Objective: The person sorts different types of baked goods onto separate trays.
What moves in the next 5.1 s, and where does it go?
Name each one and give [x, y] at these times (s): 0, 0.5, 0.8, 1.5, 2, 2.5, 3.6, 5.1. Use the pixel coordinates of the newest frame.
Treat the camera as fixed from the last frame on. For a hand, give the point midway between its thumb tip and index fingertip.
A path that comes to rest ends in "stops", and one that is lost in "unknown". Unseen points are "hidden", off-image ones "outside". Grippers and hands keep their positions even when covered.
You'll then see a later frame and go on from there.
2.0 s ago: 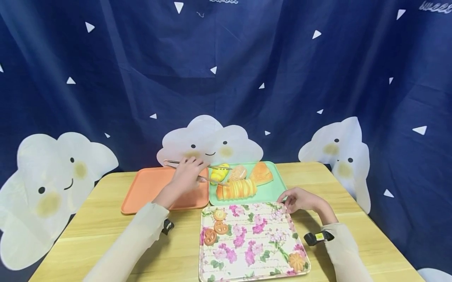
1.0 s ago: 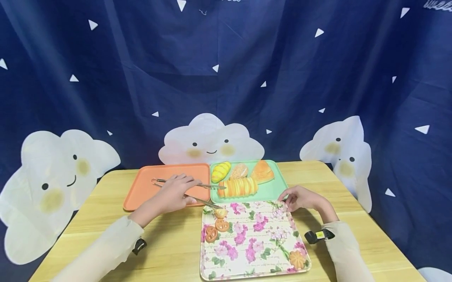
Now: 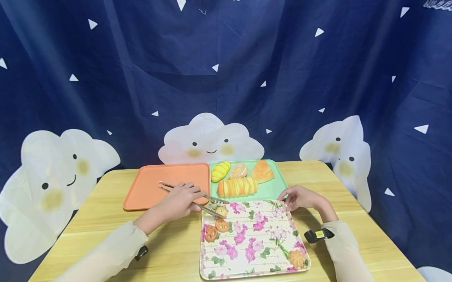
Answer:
metal serving tongs: [194, 197] [196, 199] [196, 199] [196, 200] [194, 195] [187, 175] [173, 170] [177, 177]
small round pale cookie: [222, 211] [222, 211] [222, 211] [223, 209] [221, 202] [217, 175] [198, 160] [199, 171]
left hand: [203, 204] [205, 204] [204, 204] [204, 205] [204, 199] [197, 176] [182, 166] [184, 173]

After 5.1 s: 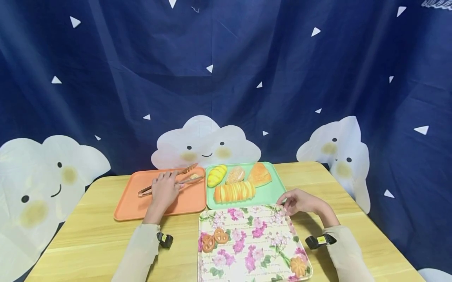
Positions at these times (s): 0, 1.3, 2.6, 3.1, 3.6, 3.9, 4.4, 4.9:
metal serving tongs: [171, 183] [181, 173] [262, 239] [270, 239] [270, 240] [263, 236] [246, 213] [208, 183]
flower-shaped swirl cookie: [299, 266] [299, 266] [299, 266] [299, 266] [299, 261] [293, 253] [280, 225] [243, 181]
left hand: [179, 179] [189, 168] [271, 244] [279, 249] [277, 247] [271, 243] [256, 217] [220, 184]

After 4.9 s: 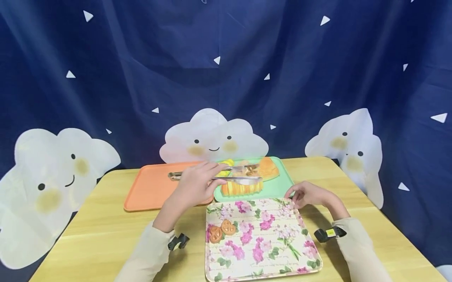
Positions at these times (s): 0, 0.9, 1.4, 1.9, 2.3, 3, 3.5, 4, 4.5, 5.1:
metal serving tongs: [215, 174] [166, 168] [160, 173] [161, 176] [161, 173] [188, 168] [199, 199] [198, 208] [203, 210] [207, 209]
flower-shaped swirl cookie: [250, 172] [190, 158] [183, 164] [185, 170] stops
left hand: [227, 175] [175, 162] [170, 168] [169, 171] [170, 170] [199, 167] [211, 201] [211, 213] [214, 214] [217, 213]

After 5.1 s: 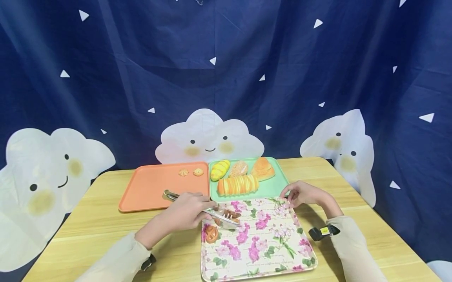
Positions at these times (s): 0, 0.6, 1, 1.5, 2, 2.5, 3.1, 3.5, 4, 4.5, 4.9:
metal serving tongs: [203, 208] [194, 189] [173, 172] [152, 172] [138, 175] [138, 179] [139, 179] [142, 174] [161, 171] [175, 190] [181, 206]
light brown pretzel cookie: [230, 220] [226, 191] [206, 165] [181, 162] [165, 165] [165, 172] [167, 173] stops
left hand: [213, 213] [207, 191] [187, 169] [163, 167] [148, 170] [148, 175] [147, 176] [153, 171] [172, 168] [190, 192] [194, 211]

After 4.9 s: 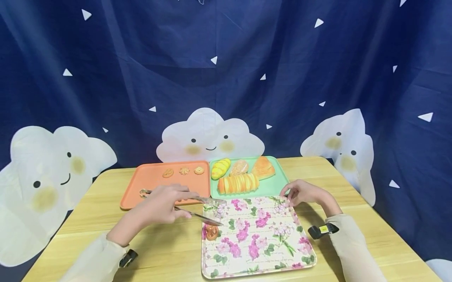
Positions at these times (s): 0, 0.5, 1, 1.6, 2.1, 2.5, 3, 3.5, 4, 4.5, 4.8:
metal serving tongs: [182, 204] [184, 211] [188, 212] [188, 212] [188, 210] [189, 207] [177, 193] [160, 186] [146, 185] [145, 189] [144, 189]
dark brown pretzel cookie: [212, 232] [212, 232] [213, 225] [215, 221] [217, 214] [218, 211] [206, 190] [188, 181] [174, 179] [170, 183] [170, 183]
left hand: [194, 208] [195, 218] [199, 218] [199, 214] [200, 212] [201, 208] [191, 194] [172, 184] [158, 182] [155, 186] [155, 186]

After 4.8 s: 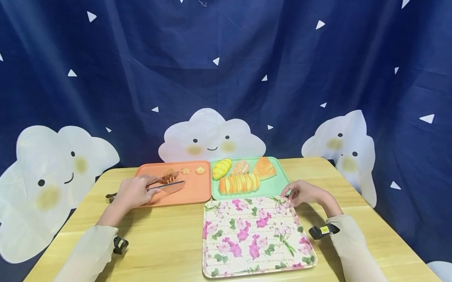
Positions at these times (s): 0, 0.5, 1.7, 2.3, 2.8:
metal serving tongs: [146, 188] [145, 190] [161, 202] [161, 217] [162, 216]
left hand: [156, 186] [155, 185] [170, 205] [169, 218] [171, 217]

